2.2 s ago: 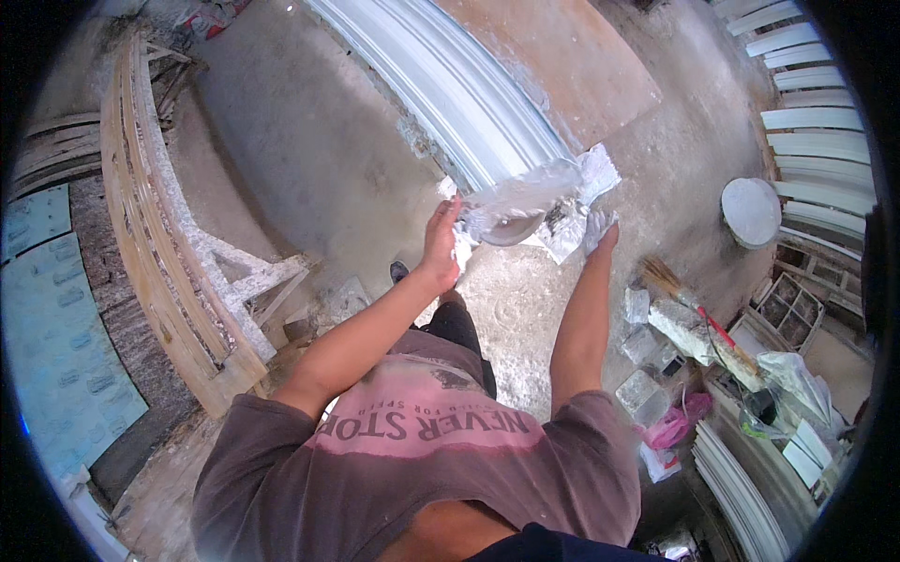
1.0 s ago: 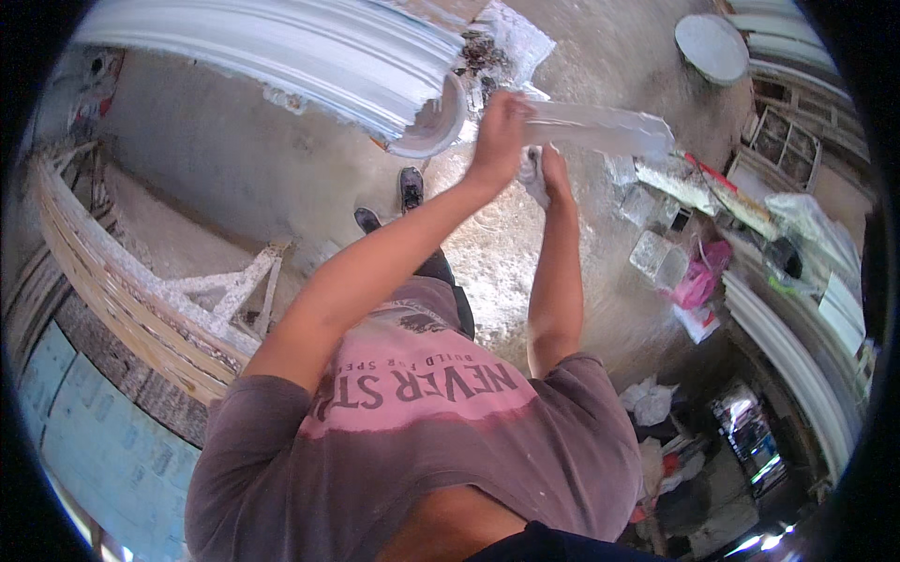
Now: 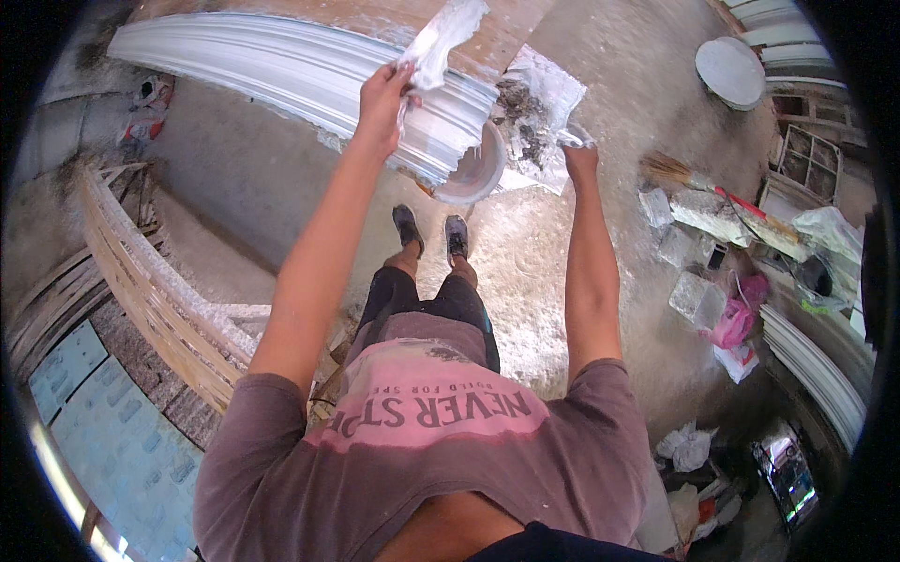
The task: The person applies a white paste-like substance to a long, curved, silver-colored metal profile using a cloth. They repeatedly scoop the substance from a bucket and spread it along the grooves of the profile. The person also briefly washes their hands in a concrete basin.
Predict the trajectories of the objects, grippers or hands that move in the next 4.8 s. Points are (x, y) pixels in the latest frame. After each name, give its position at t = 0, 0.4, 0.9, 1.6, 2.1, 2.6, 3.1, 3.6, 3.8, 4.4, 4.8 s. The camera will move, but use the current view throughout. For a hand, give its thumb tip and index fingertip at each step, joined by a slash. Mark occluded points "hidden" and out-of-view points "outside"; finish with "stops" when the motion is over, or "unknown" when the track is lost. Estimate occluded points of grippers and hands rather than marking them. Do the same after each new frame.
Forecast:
long plaster-coated plastic scraper: (440, 39) (438, 16) (450, 6) stops
orange bucket coated with white plaster: (475, 166) (475, 166) (484, 174) (563, 243) (569, 296) (481, 316) (350, 290) (321, 348) (290, 380) (347, 230) (360, 225)
left hand: (411, 67)/(417, 69) (428, 7)/(429, 12) (354, 65)/(356, 60) (502, 215)/(503, 221) (496, 254)/(514, 218) (392, 287)/(412, 223) (306, 263)/(305, 216) (329, 309)/(341, 281) (344, 363)/(346, 338) (299, 237)/(296, 202) (284, 256)/(302, 218)
right hand: (567, 137)/(575, 127) (529, 172)/(538, 165) (498, 197)/(509, 202) (597, 278)/(606, 272) (553, 236)/(566, 223) (483, 210)/(483, 185) (418, 202)/(415, 174) (437, 152)/(445, 114) (436, 162)/(401, 154) (542, 185)/(520, 173) (570, 86)/(577, 90)

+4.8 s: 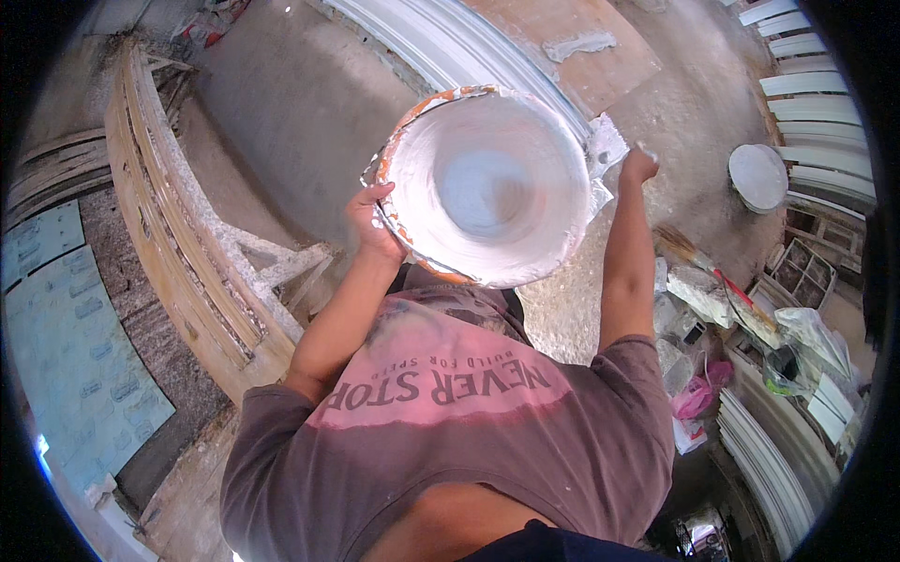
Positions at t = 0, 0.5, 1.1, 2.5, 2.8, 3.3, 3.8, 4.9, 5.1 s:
long plaster-coated plastic scraper: (579, 45) (579, 45) (579, 45) (579, 45) (579, 45) (579, 45) hidden (578, 34) (537, 107)
orange bucket coated with white plaster: (484, 185) (483, 183) (406, 168) (343, 181) (325, 150) (399, 74) outside outside outside
left hand: (387, 185)/(409, 160) (388, 177)/(408, 153) (316, 188)/(324, 161) (301, 231)/(312, 185) (319, 252)/(324, 235) (335, 100)/(348, 56) outside (336, 42)/(342, 42) (270, 147)/(277, 144)
right hand: (634, 146)/(637, 151) (667, 142)/(679, 136) (653, 141)/(664, 138) (407, 163)/(401, 147) (407, 124)/(405, 100) (582, 122)/(564, 111) (627, 142)/(629, 152) (529, 30)/(547, 36) (453, 16)/(470, 12)

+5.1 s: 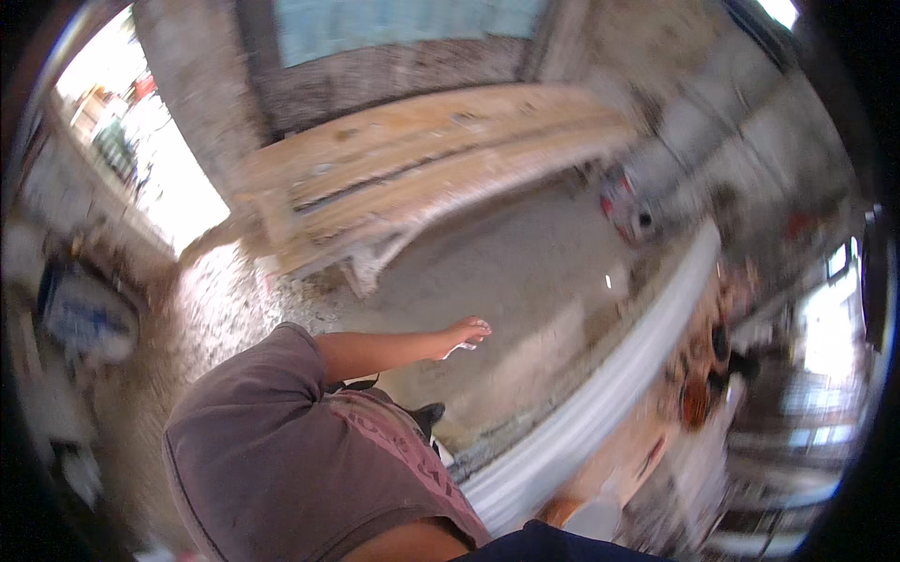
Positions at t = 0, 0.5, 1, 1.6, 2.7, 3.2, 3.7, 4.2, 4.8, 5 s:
long plaster-coated plastic scraper: (474, 533) (246, 371) (144, 208) (44, 357) (71, 346) (85, 339) hidden hidden hidden hidden
left hand: (488, 332)/(488, 330) (207, 293)/(215, 293) (109, 386)/(111, 383) (82, 441)/(85, 438) (64, 361)/(67, 358) (91, 344)/(93, 344) (92, 348)/(95, 348) (84, 342)/(88, 339) (95, 345)/(97, 343) (95, 345)/(96, 343)
right hand: (558, 470)/(560, 478) (385, 241)/(407, 242) (157, 236)/(168, 228) (59, 365)/(52, 356) (78, 358)/(81, 355) (92, 344)/(94, 341) (96, 343)/(98, 341) (93, 346)/(94, 344) (90, 352)/(91, 351) (98, 348)/(100, 347)

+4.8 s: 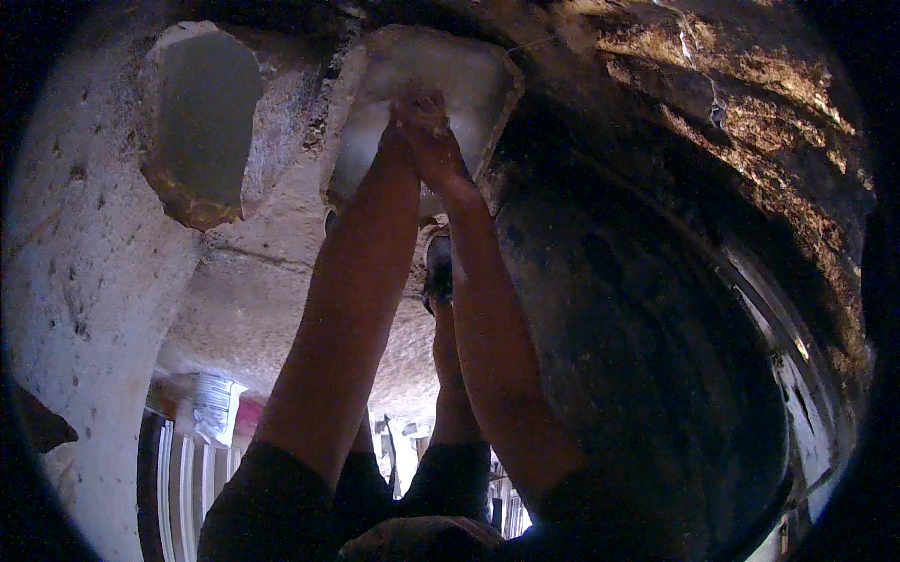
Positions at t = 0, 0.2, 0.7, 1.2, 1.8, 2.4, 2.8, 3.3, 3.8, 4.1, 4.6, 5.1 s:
left hand: (420, 80)/(431, 75) (438, 111)/(447, 105) (441, 93)/(436, 73) (459, 119)/(459, 101) (445, 93)/(465, 96) (402, 120)/(394, 120) (399, 100)/(397, 93) (456, 99)/(452, 88) (427, 81)/(421, 75) (416, 73)/(413, 71) (405, 73)/(401, 73) (448, 119)/(467, 113)
right hand: (404, 135)/(403, 122) (425, 104)/(428, 99) (439, 120)/(440, 112) (426, 95)/(431, 89) (425, 92)/(434, 92) (394, 132)/(412, 119) (405, 132)/(428, 118) (429, 129)/(440, 121) (413, 146)/(434, 138) (421, 157)/(455, 133) (408, 139)/(424, 132) (459, 193)/(458, 176)

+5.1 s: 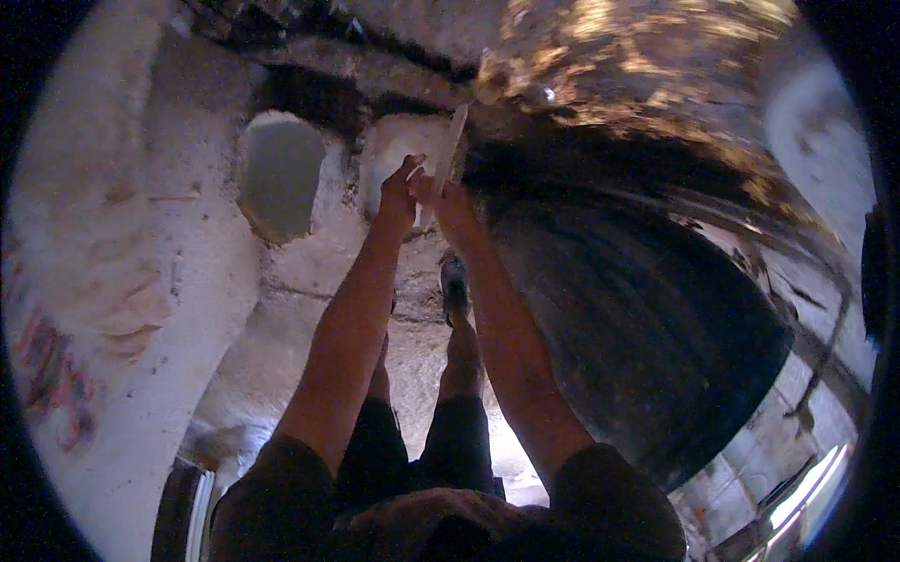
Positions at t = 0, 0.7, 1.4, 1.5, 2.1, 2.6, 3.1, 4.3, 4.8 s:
long plaster-coated plastic scraper: (450, 152) (645, 559) (566, 561) outside (678, 503) (685, 485) (728, 443) hidden hidden
left hand: (407, 162)/(418, 159) (708, 544)/(712, 514) (600, 553)/(602, 546) (602, 549)/(602, 542) (693, 487)/(688, 483) (714, 421)/(718, 415) (727, 441)/(724, 435) (729, 400)/(732, 393) (740, 416)/(745, 411)
right hand: (415, 190)/(417, 187) outside/(643, 556) outside/(552, 559) outside/(575, 559) (676, 518)/(676, 510) (680, 489)/(675, 487) (719, 456)/(721, 451) (687, 482)/(682, 485) (628, 501)/(627, 500)

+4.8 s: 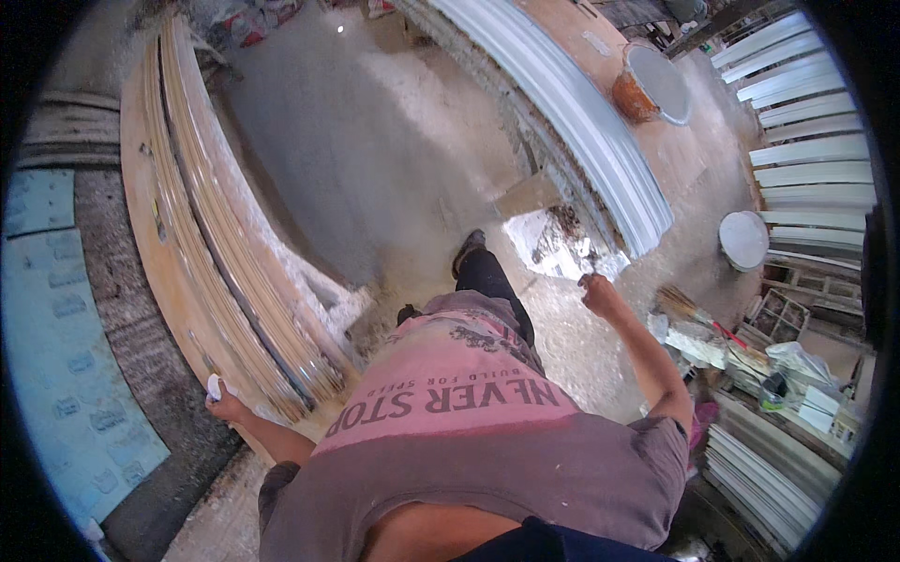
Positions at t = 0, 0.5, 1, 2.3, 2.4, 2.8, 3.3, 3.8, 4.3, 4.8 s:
small round blue-and-white scraper: (214, 386) (455, 80) (604, 110) (679, 272) (698, 278) (693, 252) (631, 148) (539, 22) (550, 5) (674, 233)
left hand: (221, 375)/(213, 387) (437, 108)/(430, 91) (555, 86)/(580, 63) (558, 8)/(556, 1) (552, 7)/(550, 1) (532, 6)/(528, 1) outside outside (545, 18)/(552, 25) (571, 20)/(575, 25)
right hand: (584, 288)/(584, 278) (499, 119)/(492, 120) (600, 120)/(596, 121) (702, 276)/(693, 270) (717, 279)/(705, 277) (682, 247)/(689, 260) (628, 152)/(628, 159) (537, 23)/(535, 33) (545, 21)/(546, 4) (669, 228)/(665, 247)

